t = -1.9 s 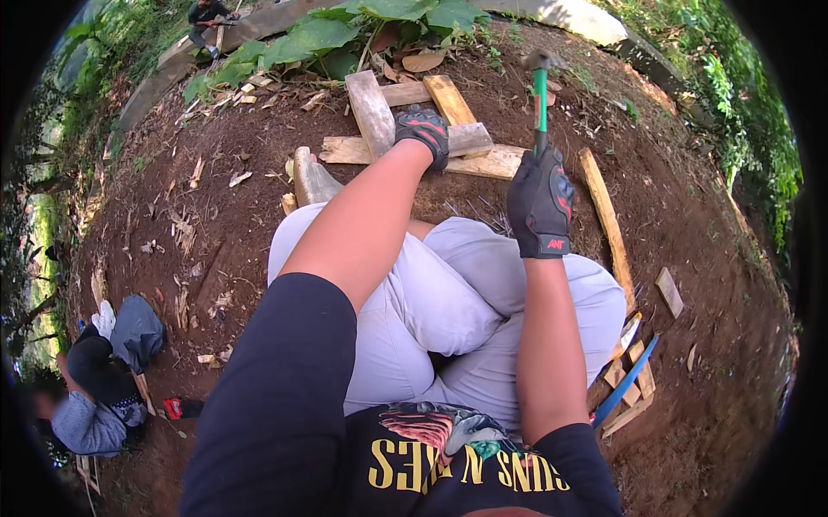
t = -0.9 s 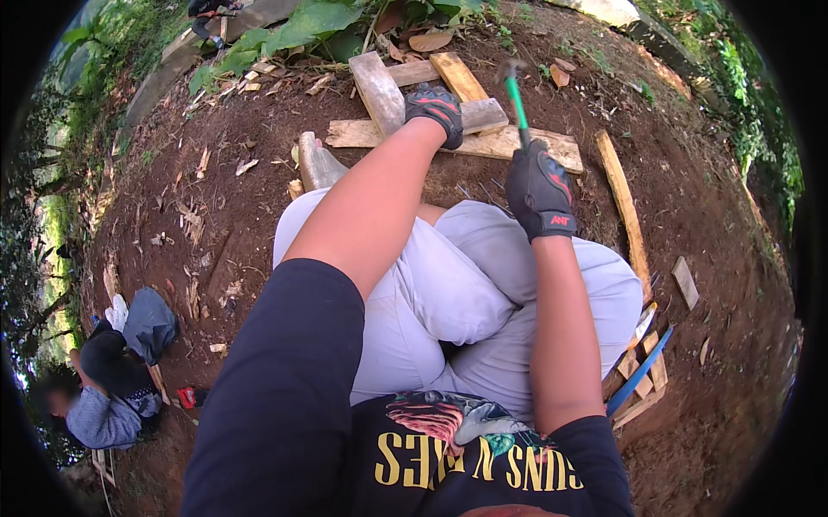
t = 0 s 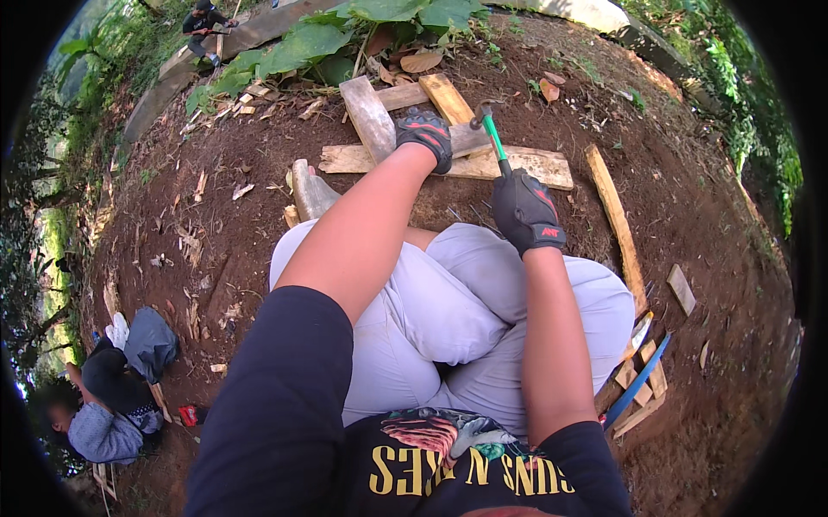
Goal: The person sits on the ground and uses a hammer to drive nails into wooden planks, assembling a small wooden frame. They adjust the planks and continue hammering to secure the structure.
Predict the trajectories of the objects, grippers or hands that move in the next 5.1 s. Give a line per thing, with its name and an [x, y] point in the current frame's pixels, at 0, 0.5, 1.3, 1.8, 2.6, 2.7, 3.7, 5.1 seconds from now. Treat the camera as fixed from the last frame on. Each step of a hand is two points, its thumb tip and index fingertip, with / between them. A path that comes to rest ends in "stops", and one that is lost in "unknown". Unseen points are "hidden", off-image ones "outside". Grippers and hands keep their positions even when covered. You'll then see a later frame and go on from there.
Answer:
green-handled claw hammer: [499, 151] [499, 147] [560, 87] [584, 86] [572, 92] [574, 90] [590, 106] [591, 120]
left hand: [437, 152]/[431, 132] [434, 154]/[430, 132] [524, 61]/[551, 117] [541, 138]/[545, 118] [473, 108]/[467, 96] [472, 107]/[465, 96] [464, 124]/[453, 123] [465, 125]/[450, 115]
right hand: [502, 186]/[511, 191] [502, 180]/[515, 189] [539, 127]/[537, 124] [560, 120]/[560, 132] [550, 120]/[552, 136] [553, 119]/[554, 135] [565, 122]/[568, 145] [572, 125]/[569, 147]

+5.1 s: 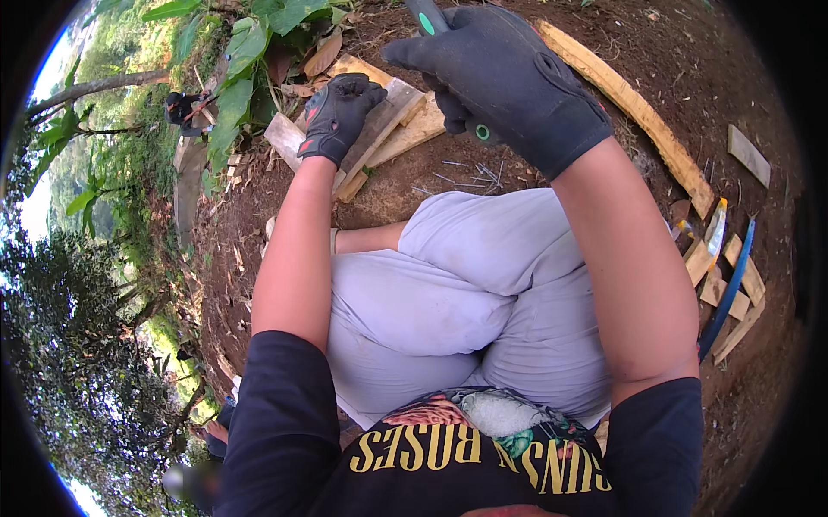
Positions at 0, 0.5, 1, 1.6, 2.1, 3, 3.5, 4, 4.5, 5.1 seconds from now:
green-handled claw hammer: [430, 21] [432, 8] [453, 4] [451, 110] [410, 110] [413, 117] [409, 92] [433, 79] [419, 95] [413, 106]
left hand: [383, 95]/[370, 92] [382, 93]/[367, 90] [390, 95]/[382, 93] [400, 93]/[392, 91] [404, 94]/[397, 95] [402, 95]/[397, 98] [405, 94]/[399, 92] [416, 130]/[389, 84] [392, 125]/[381, 76] [404, 81]/[398, 83]
right hand: [399, 53]/[434, 74] [423, 56]/[425, 51] [427, 45]/[455, 56] [467, 156]/[493, 155] [441, 146]/[462, 144] [431, 147]/[451, 151] [438, 143]/[456, 140] [450, 128]/[472, 128] [439, 133]/[461, 132] [433, 143]/[448, 138]

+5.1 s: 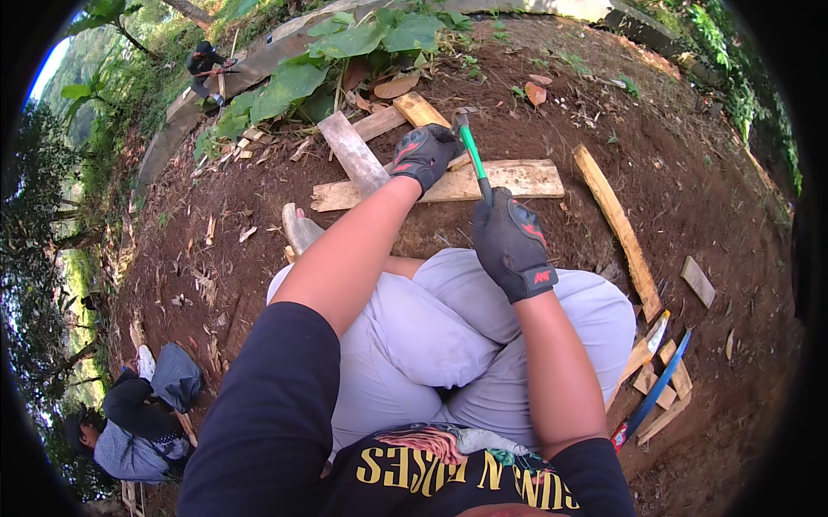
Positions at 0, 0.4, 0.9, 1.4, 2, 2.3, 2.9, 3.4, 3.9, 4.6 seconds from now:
green-handled claw hammer: [479, 168] [479, 159] [498, 124] [485, 149] [517, 120] [503, 129] [480, 173] [485, 153] [531, 97] [515, 122]
left hand: [461, 144]/[451, 143] [460, 146]/[447, 139] [458, 149]/[448, 140] [463, 148]/[451, 146] [461, 149]/[449, 144] [463, 148]/[451, 144] [437, 195]/[418, 148] [434, 184]/[431, 158] stops
right hand: [483, 202]/[492, 204] [486, 196]/[496, 198] [487, 178]/[498, 185] [483, 194]/[494, 199] [494, 170]/[505, 172] [491, 178]/[503, 186] [492, 202]/[504, 208] [495, 188]/[507, 196] [504, 158]/[518, 165] [506, 167]/[519, 175]

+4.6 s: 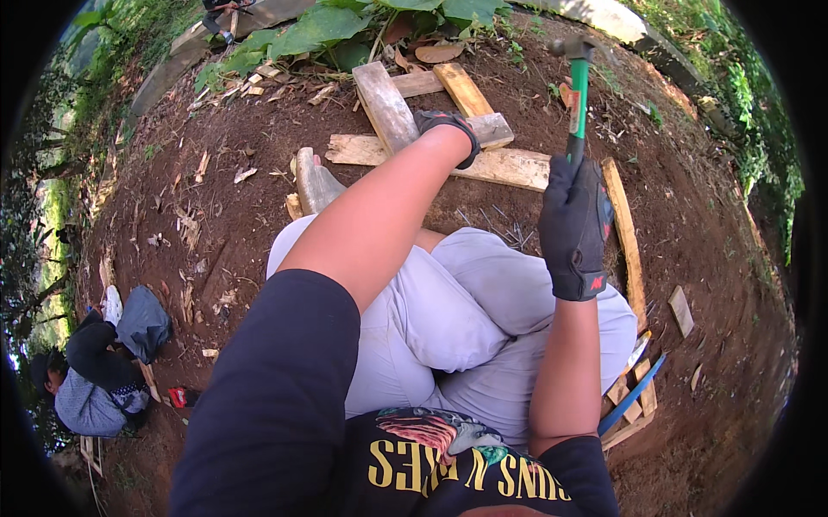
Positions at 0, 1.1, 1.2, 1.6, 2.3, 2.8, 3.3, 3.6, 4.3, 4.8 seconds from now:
green-handled claw hammer: [577, 123] [521, 139] [588, 105] [588, 110] [533, 124] [625, 124] [520, 165] [591, 137] [602, 112] [567, 132]
left hand: [473, 156]/[472, 130] [471, 153]/[471, 130] [469, 153]/[470, 130] [454, 152]/[453, 129] [464, 149]/[464, 131] [462, 152]/[461, 135] [469, 147]/[466, 131] [459, 153]/[456, 138] stops
right hand: [560, 163]/[566, 174] [526, 175]/[537, 183] [561, 153]/[570, 154] [562, 155]/[566, 165] [532, 167]/[539, 178] [566, 163]/[569, 171] [525, 185]/[536, 188] [545, 175]/[553, 181] [561, 157]/[568, 160] [542, 172]/[549, 185]

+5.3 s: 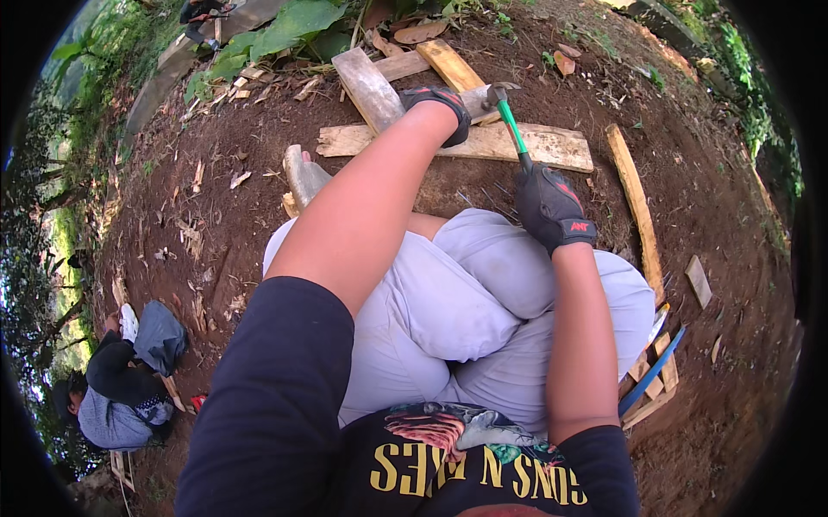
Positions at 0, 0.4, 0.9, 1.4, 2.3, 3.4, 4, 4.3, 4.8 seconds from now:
green-handled claw hammer: [517, 141] [523, 133] [516, 120] [528, 99] [573, 85] [737, 166] [731, 169] [698, 184] [708, 196]
square wooden plank frame: [415, 88] [415, 88] [415, 88] [415, 88] [415, 88] [558, 156] [546, 153] [540, 149] [520, 141]
left hand: [446, 129]/[439, 117] [451, 129]/[444, 116] [443, 129]/[438, 116] [441, 128]/[435, 118] [448, 124]/[440, 100] [514, 171]/[543, 166] [497, 86]/[459, 72] [481, 49]/[479, 80] [482, 82]/[476, 99]
right hand: [526, 160]/[537, 170] [534, 154]/[543, 163] [518, 142]/[531, 157] [523, 134]/[538, 149] [566, 122]/[572, 141] [718, 162]/[701, 174] [721, 163]/[712, 170] [698, 182]/[699, 192] [705, 183]/[704, 186]

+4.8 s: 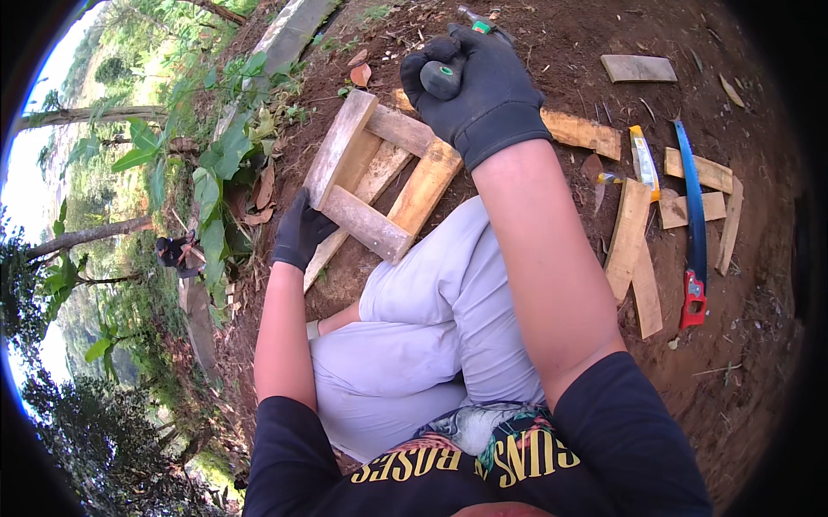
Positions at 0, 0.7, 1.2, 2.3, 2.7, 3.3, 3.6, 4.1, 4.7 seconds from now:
green-handled claw hammer: [471, 34] [463, 41] [459, 41] [439, 46] [446, 41] [442, 44] [441, 43] [442, 44] [435, 47]
left hand: [303, 187]/[323, 190] [300, 186]/[317, 190] [295, 186]/[310, 188] [299, 185]/[313, 186] [300, 182]/[313, 183] [299, 185]/[315, 204] [299, 185]/[315, 219] [297, 186]/[289, 192] [333, 199]/[292, 186]
right hand: [453, 31]/[451, 38] [442, 28]/[447, 42] [439, 34]/[444, 39] [435, 40]/[439, 43] [444, 37]/[443, 40] [440, 37]/[442, 39] [439, 38]/[443, 37] [437, 35]/[438, 40] [432, 40]/[431, 42]

